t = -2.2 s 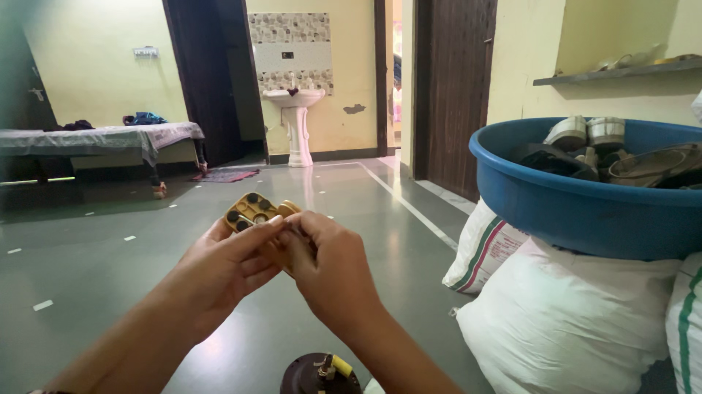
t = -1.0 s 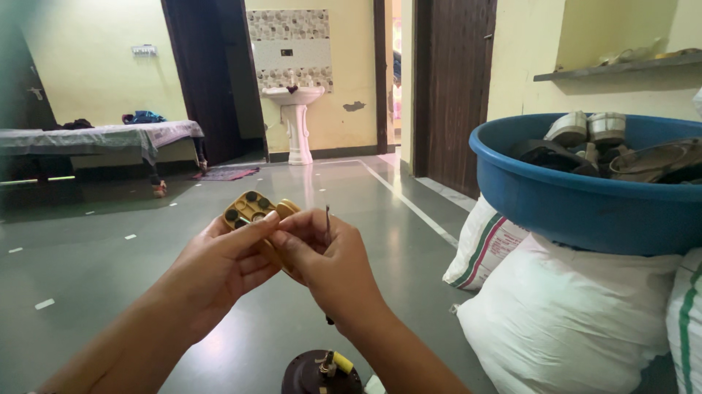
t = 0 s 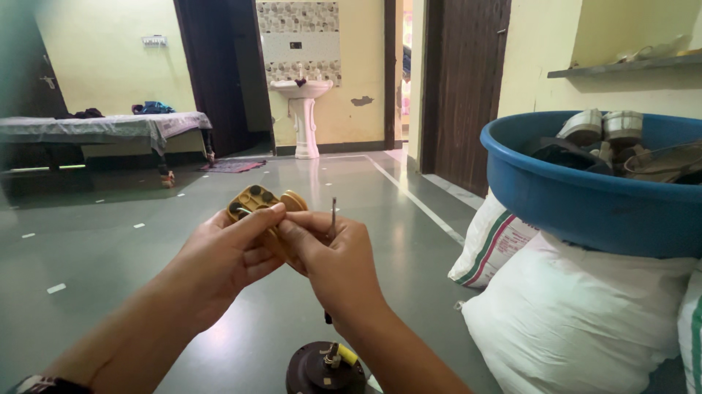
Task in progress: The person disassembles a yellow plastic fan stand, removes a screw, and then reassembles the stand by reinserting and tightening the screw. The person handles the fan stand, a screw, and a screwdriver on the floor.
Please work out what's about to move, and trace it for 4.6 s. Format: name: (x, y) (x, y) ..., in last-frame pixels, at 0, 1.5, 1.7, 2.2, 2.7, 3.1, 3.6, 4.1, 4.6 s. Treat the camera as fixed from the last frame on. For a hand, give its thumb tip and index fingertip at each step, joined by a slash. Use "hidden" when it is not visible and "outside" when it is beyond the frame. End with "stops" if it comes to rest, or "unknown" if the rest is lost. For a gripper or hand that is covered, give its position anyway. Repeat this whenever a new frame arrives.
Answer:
yellow plastic clamp half with stem and spring: (272, 222) outside outside (249, 306) (355, 275) (357, 271) (345, 269) (322, 247) (334, 271)
yellow plastic clamp half with flat back: hidden outside outside (323, 247) (393, 184) (391, 214) (395, 219) (392, 217) (374, 225)
thin screwdriver with black handle: (332, 228) hidden hidden hidden (493, 268) (473, 289) (447, 260) (436, 198) (411, 213)
left hand: (273, 206)/(276, 212) (199, 381)/outside (196, 376)/outside (220, 289)/(222, 304) (307, 249)/(325, 267) (330, 236)/(337, 252) (340, 241)/(315, 260) (343, 243)/(299, 248) (320, 234)/(318, 236)
right hand: (286, 224)/(275, 224) outside outside (322, 262)/(332, 222) (361, 200)/(372, 219) (367, 215)/(361, 229) (381, 234)/(364, 222) (371, 259)/(368, 219) (351, 269)/(364, 218)

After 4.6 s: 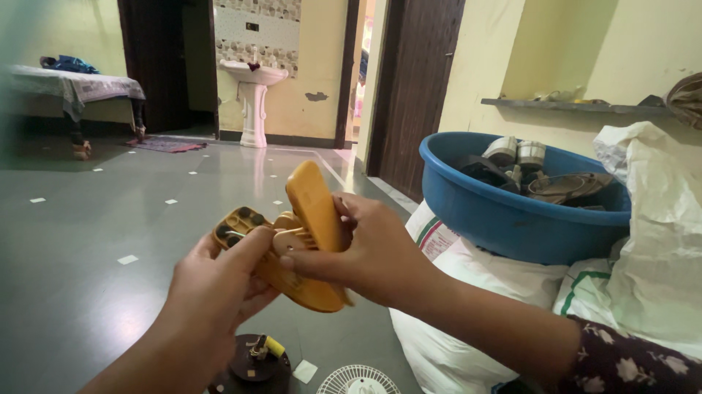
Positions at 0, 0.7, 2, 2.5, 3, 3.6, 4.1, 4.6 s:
yellow plastic clamp half with stem and spring: (274, 265) (270, 268) (289, 296) (291, 284) (299, 241) (290, 214) (302, 213) (301, 214)
yellow plastic clamp half with flat back: (316, 224) (306, 250) (308, 259) (321, 264) (229, 230) (235, 230) (259, 230) (265, 239)
thin screwdriver with black handle: (350, 217) (321, 231) (384, 309) (380, 301) (375, 213) (328, 307) (302, 283) (306, 282)
left hand: (264, 229)/(261, 231) (269, 237)/(271, 242) (286, 243)/(269, 258) (301, 235)/(291, 225) (222, 229)/(271, 229) (214, 218)/(259, 219) (230, 211)/(272, 218) (233, 224)/(267, 238)
right hand: (292, 263)/(307, 218) (282, 287)/(317, 246) (316, 228)/(305, 256) (331, 219)/(312, 255) (328, 213)/(326, 220) (294, 296)/(288, 236) (293, 302)/(284, 260) (317, 286)/(303, 261)

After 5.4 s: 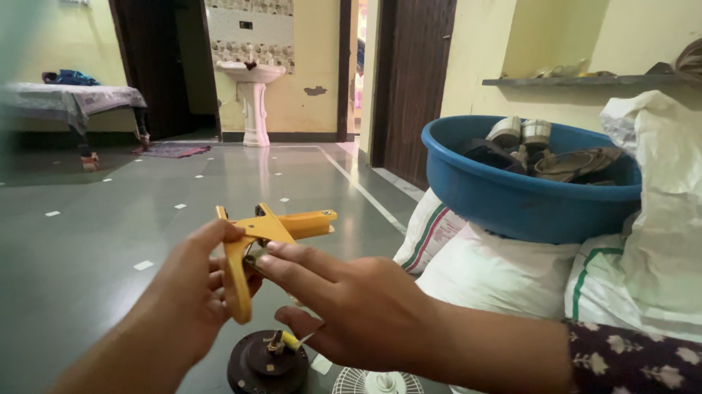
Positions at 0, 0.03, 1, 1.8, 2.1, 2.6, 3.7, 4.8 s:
yellow plastic clamp half with stem and spring: (279, 230) (275, 231) (189, 389) outside outside (224, 365) (319, 364) (300, 372)
yellow plastic clamp half with flat back: (235, 260) (231, 262) outside outside outside (168, 362) (261, 356) (259, 355)
thin screwdriver with black handle: (310, 335) (313, 335) hidden outside outside (366, 335) (379, 338) (337, 365)
long metal screw pin: hidden hidden outside outside outside (329, 313) (318, 338) (319, 334)
left hand: (232, 232)/(248, 254) (230, 231)/(246, 254) (174, 363)/(166, 380) outside outside (207, 335)/(201, 358) (290, 317)/(288, 350) (290, 331)/(273, 340)
right hand: (286, 317)/(267, 265) (286, 319)/(268, 267) outside outside outside (344, 290)/(342, 296) (347, 341)/(329, 327) (339, 359)/(343, 346)

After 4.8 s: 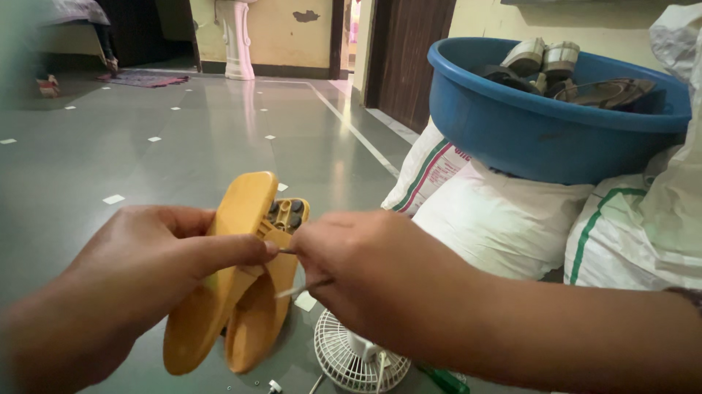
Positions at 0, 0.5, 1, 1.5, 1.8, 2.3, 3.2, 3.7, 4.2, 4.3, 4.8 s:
yellow plastic clamp half with stem and spring: (269, 293) (282, 298) (296, 314) (303, 254) (308, 216) (308, 206) (308, 211) (307, 209) (313, 204) (317, 205) (316, 211)
yellow plastic clamp half with flat back: (219, 274) (235, 276) (239, 284) (247, 206) (256, 168) (249, 149) (256, 162) (247, 159) (242, 145) (244, 147) (252, 164)
thin screwdriver with black handle: (307, 287) (330, 238) (336, 233) (352, 193) (368, 147) (377, 140) (374, 149) (363, 164) (355, 164) stops
long metal screw pin: (286, 251) (288, 243) (289, 235) (290, 229) (293, 174) (294, 161) (296, 172) (292, 167) (287, 165) (289, 165) (294, 171)
left hand: (255, 249)/(238, 260) (272, 244)/(249, 264) (270, 235)/(272, 277) (194, 213)/(229, 230) (205, 184)/(244, 187) (239, 190)/(249, 192) (267, 185)/(268, 185) (256, 176)/(268, 178) (255, 193)/(276, 172) (260, 201)/(281, 174) (268, 205)/(281, 172)
right hand: (311, 280)/(316, 265) (305, 246)/(315, 243) (305, 259)/(301, 256) (308, 209)/(310, 218) (317, 157)/(314, 163) (316, 134)/(308, 147) (314, 147)/(307, 158) (308, 128)/(304, 145) (306, 116)/(298, 139) (307, 117)/(299, 140) (307, 125)/(299, 145)

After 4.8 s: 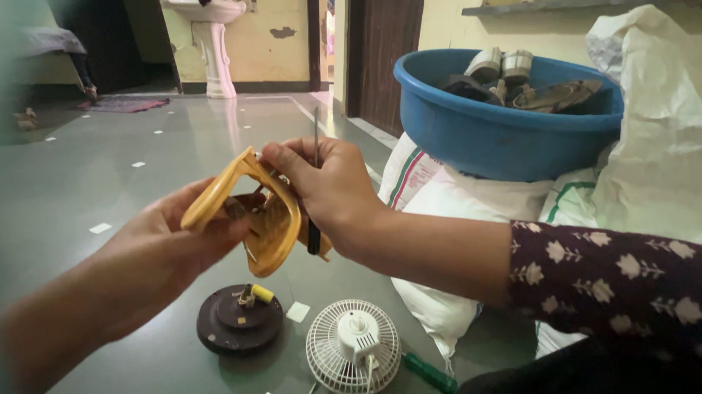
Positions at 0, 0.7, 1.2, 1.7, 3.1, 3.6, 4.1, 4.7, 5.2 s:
yellow plastic clamp half with stem and spring: (285, 224) (272, 229) (254, 228) (250, 227) (267, 238) (259, 242) (256, 246) stops
yellow plastic clamp half with flat back: (223, 186) (224, 187) (211, 189) (210, 189) (217, 206) (211, 208) (207, 208) (201, 211) (210, 209)
thin screwdriver with black handle: (316, 181) (310, 183) (301, 188) (296, 200) (312, 208) (310, 199) (294, 186) (294, 195) (288, 196)
long metal screw pin: (259, 190) (258, 201) hidden hidden (250, 214) (243, 216) (240, 220) (235, 227) (243, 227)
left hand: (240, 222)/(252, 191) (220, 228)/(224, 244) (208, 223)/(211, 226) (206, 213)/(206, 214) (234, 226)/(239, 236) (227, 230)/(227, 240) (213, 230)/(215, 237) (210, 237)/(215, 232) (218, 234)/(224, 229)
right hand: (269, 148)/(265, 166) (269, 160)/(280, 171) (247, 189)/(270, 186) (256, 196)/(271, 194) (267, 195)/(275, 194) (267, 204)/(274, 204) (263, 211)/(270, 210) (254, 219)/(269, 210) (262, 206)/(285, 210)

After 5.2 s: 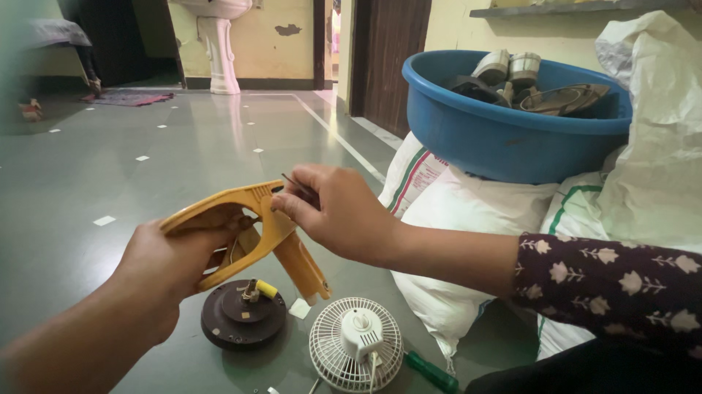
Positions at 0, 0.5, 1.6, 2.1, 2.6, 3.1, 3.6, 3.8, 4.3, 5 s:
yellow plastic clamp half with stem and spring: (269, 241) (269, 243) (257, 249) (258, 250) (254, 250) (260, 242) (243, 169) (219, 149) (201, 146) (187, 174)
yellow plastic clamp half with flat back: (225, 200) (227, 200) (216, 201) (217, 202) (211, 203) (215, 195) (187, 119) (155, 98) (129, 90) (121, 115)
thin screwdriver with black handle: (302, 190) (306, 186) (318, 210) (317, 211) (321, 214) (322, 211) (273, 105) (261, 94) (229, 64) hidden
long metal screw pin: (258, 219) (260, 219) hidden hidden (263, 215) (269, 206) (236, 172) (221, 158) (182, 117) hidden
left hand: (232, 225)/(236, 221) (232, 223)/(235, 222) (228, 219)/(233, 215) (226, 218)/(235, 216) (225, 221)/(225, 218) (229, 211)/(234, 206) (213, 155)/(215, 139) (200, 145)/(200, 131) (158, 128)/(158, 121) (145, 133)/(147, 118)
right hand: (277, 199)/(298, 204) (280, 212)/(291, 208) (268, 216)/(283, 210) (271, 218)/(285, 210) (274, 217)/(276, 214) (279, 203)/(284, 207) (253, 123)/(259, 126) (223, 84)/(236, 86) (183, 84)/(219, 94) (181, 106)/(213, 122)

